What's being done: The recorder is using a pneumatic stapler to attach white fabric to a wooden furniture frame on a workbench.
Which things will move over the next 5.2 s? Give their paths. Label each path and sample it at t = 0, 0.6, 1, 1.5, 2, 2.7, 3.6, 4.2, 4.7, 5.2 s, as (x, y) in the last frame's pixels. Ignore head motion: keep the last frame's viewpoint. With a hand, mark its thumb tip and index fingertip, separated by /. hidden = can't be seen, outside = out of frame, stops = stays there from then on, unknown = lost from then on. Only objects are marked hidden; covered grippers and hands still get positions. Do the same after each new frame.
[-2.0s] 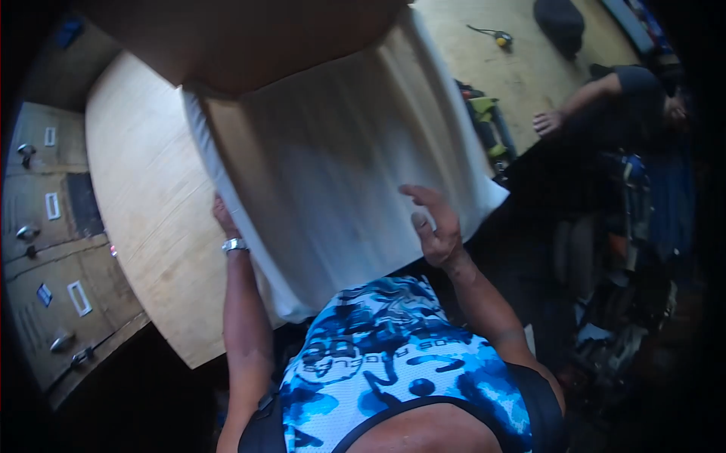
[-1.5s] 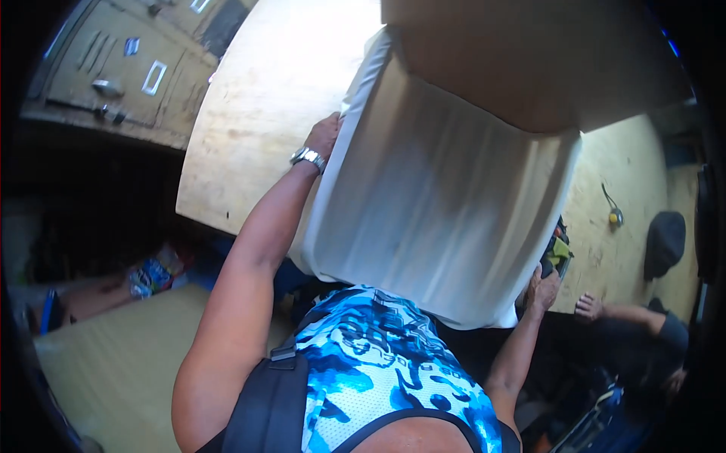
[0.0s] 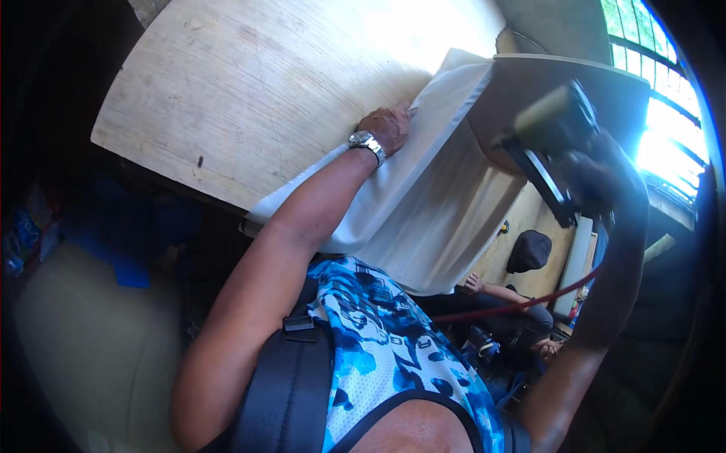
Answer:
yellow-green pneumatic stapler: (556, 134) (452, 110) (450, 118) (538, 135) (553, 158) (464, 121) (425, 141) (396, 171) (532, 145) (548, 125)
white fabric: (425, 198) (427, 203) (430, 206) (424, 191) (405, 182) (417, 204) (416, 211) (410, 222) (414, 191) (405, 167)
left hand: (412, 112)/(403, 113) (419, 120)/(414, 121) (416, 123)/(411, 125) (417, 121)/(403, 126) (348, 97)/(346, 109) (383, 136)/(366, 138) (388, 148)/(377, 150) (376, 149)/(367, 143) (328, 172)/(318, 167) (286, 110)/(285, 105)
right hand: (565, 159)/(564, 161) (438, 121)/(473, 125) (434, 135)/(475, 138) (529, 153)/(536, 157) (552, 186)/(555, 161) (454, 129)/(478, 133) (407, 151)/(451, 160) (384, 190)/(427, 187) (526, 174)/(532, 169) (550, 159)/(556, 157)

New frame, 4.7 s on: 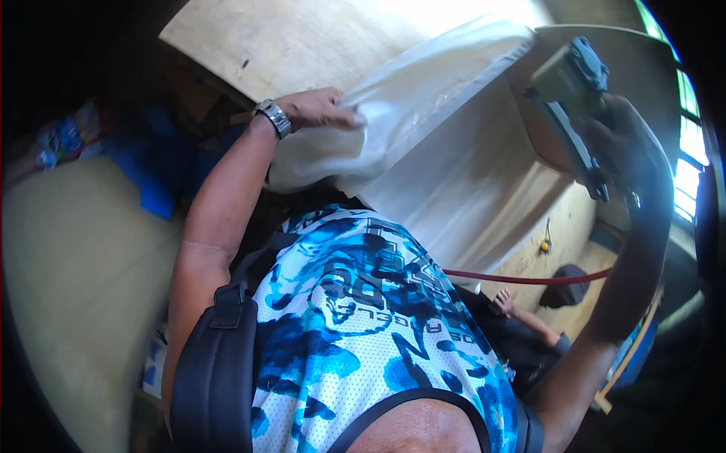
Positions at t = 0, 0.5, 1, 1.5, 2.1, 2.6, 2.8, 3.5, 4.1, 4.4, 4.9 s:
yellow-green pneumatic stapler: (573, 96) (585, 75) (560, 98) (579, 109) (520, 81) (500, 85) (495, 83) (480, 90) (474, 237) (443, 261) (467, 243)
white fabric: (454, 159) (445, 138) (446, 144) (444, 144) (473, 178) (476, 179) (474, 177) (469, 177) (461, 128) (446, 116) (458, 114)
left hand: (363, 123)/(354, 126) (327, 65)/(327, 64) (344, 63)/(339, 54) (363, 90)/(368, 90) (417, 115)/(414, 115) (439, 121)/(435, 124) (438, 119)/(433, 123) (434, 109)/(430, 106) (374, 87)/(372, 86) (360, 52)/(357, 50) (381, 69)/(379, 63)
right hand: (571, 113)/(576, 121) (591, 90)/(598, 103) (553, 129)/(558, 128) (568, 158)/(577, 142) (518, 74)/(542, 107) (485, 76)/(519, 105) (478, 75)/(514, 104) (465, 89)/(505, 113) (484, 237)/(468, 245) (450, 264)/(436, 269) (467, 265)/(462, 253)

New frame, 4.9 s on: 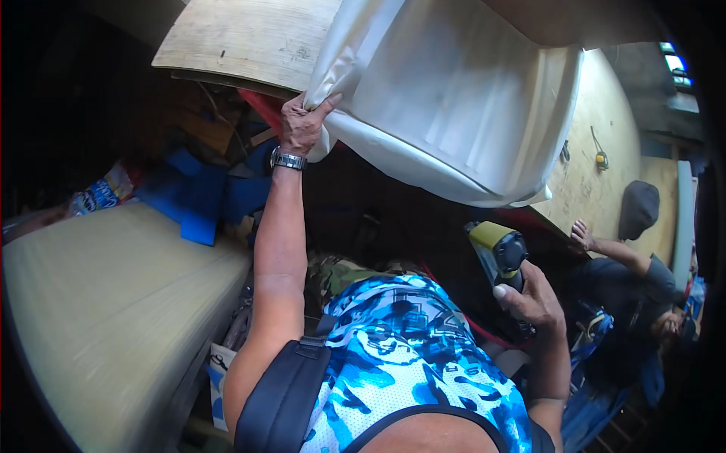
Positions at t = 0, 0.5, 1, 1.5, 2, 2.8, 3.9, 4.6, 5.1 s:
yellow-green pneumatic stapler: (500, 258) (469, 209) (473, 252) (444, 252) (465, 208) (475, 219) (495, 201) (480, 208) (435, 278)
white fabric: (448, 100) (487, 103) (483, 115) (495, 126) (502, 141) (502, 145) (507, 144) (508, 156) (493, 142)
left hand: (340, 99)/(336, 89) (408, 104)/(406, 97) (417, 125)/(415, 121) (446, 152)/(442, 145) (468, 164)/(465, 168) (460, 164)/(446, 136) (467, 177)/(478, 173) (467, 172)/(468, 164) (445, 153)/(432, 139)
right hand: (501, 289)/(500, 266) (483, 247)/(483, 185) (471, 288)/(483, 240) (440, 284)/(467, 245) (460, 241)/(483, 212) (472, 266)/(496, 233) (501, 239)/(519, 215) (486, 246)/(499, 229) (433, 304)/(445, 278)

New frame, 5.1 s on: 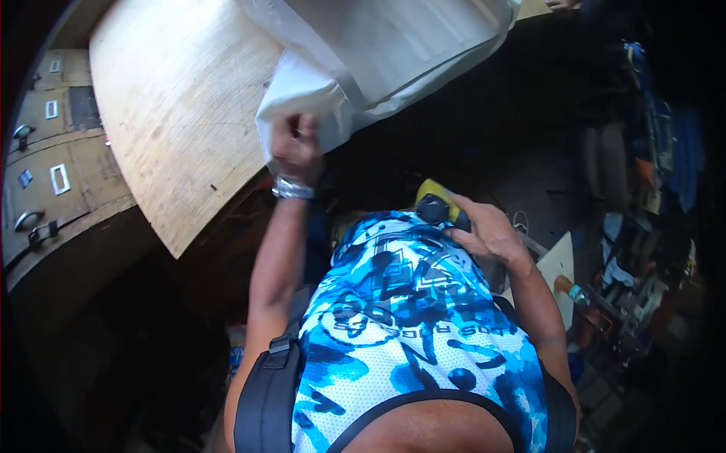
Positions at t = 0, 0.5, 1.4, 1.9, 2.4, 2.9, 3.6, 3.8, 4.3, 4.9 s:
yellow-green pneumatic stapler: (438, 205) (408, 176) (360, 130) (382, 150) (467, 192) (464, 225) (505, 242) (494, 245) (466, 196) (437, 142)
white fabric: (374, 45) (349, 41) (368, 23) (364, 35) (291, 32) (291, 32) (291, 32) (293, 28) (284, 27) (267, 26)
left hand: (316, 114)/(302, 114) (310, 122)/(302, 123) (323, 104)/(318, 94) (295, 130)/(284, 122) (250, 132)/(203, 100) (230, 119)/(214, 96) (168, 5)/(160, 13) (178, 3)/(183, 9) (175, 5)/(181, 4) (166, 8)/(163, 12)
right hand: (452, 233)/(453, 196) (433, 212)/(405, 166) (386, 114)/(347, 106) (410, 146)/(390, 127) (471, 214)/(482, 202) (459, 248)/(466, 242) (492, 262)/(499, 258) (472, 268)/(484, 263) (438, 228)/(466, 210) (420, 178)/(441, 165)

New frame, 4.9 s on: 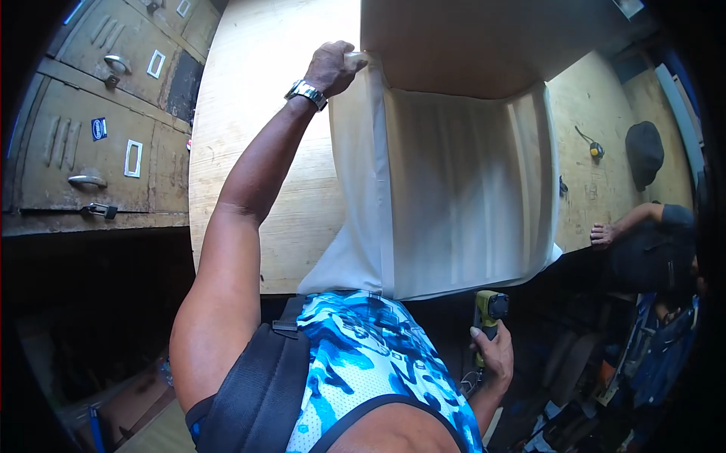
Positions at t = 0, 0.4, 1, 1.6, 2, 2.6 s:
yellow-green pneumatic stapler: (488, 315) (483, 311) (530, 271) outside (356, 26) (335, 54)
left hand: (366, 59)/(352, 52) (352, 63)/(348, 67) (362, 65)/(371, 71) (381, 61)/(384, 68) (388, 57)/(396, 65) (404, 70)/(407, 76)
right hand: (474, 332)/(481, 324) (471, 327)/(477, 319) (518, 310)/(532, 284) (463, 13)/outside (348, 48)/(398, 24) (343, 66)/(378, 41)

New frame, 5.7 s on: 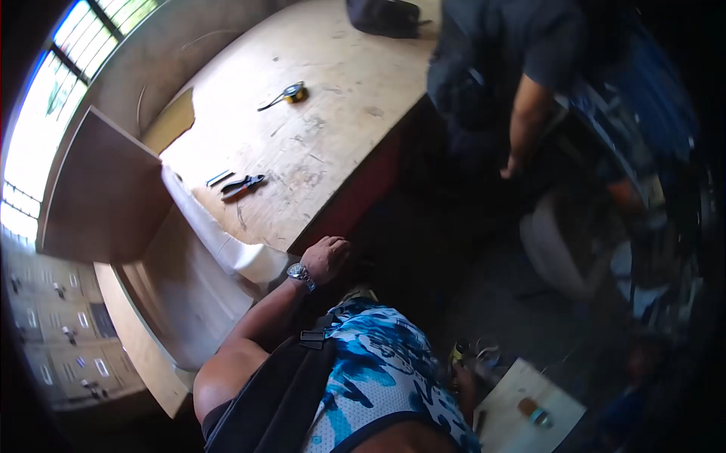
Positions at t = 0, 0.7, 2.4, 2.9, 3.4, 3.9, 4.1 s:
yellow-green pneumatic stapler: (458, 356) (346, 185) (452, 176) (409, 237) (338, 329) (293, 343) (293, 338)
strip of staples: (217, 177) (210, 175) (308, 132) (264, 232) (229, 355) (217, 447) (211, 437)
left hand: (347, 253)/(348, 247) (239, 173)/(239, 166) (314, 137)/(314, 140) (402, 266)/(389, 254) (325, 388)/(326, 380) (210, 442)/(193, 435) (200, 432)/(180, 419)
right hand: (454, 363)/(453, 369) (366, 198)/(355, 175) (462, 197)/(445, 196) (415, 249)/(408, 260) (347, 328)/(326, 325) (329, 326)/(268, 344) (332, 314)/(266, 347)

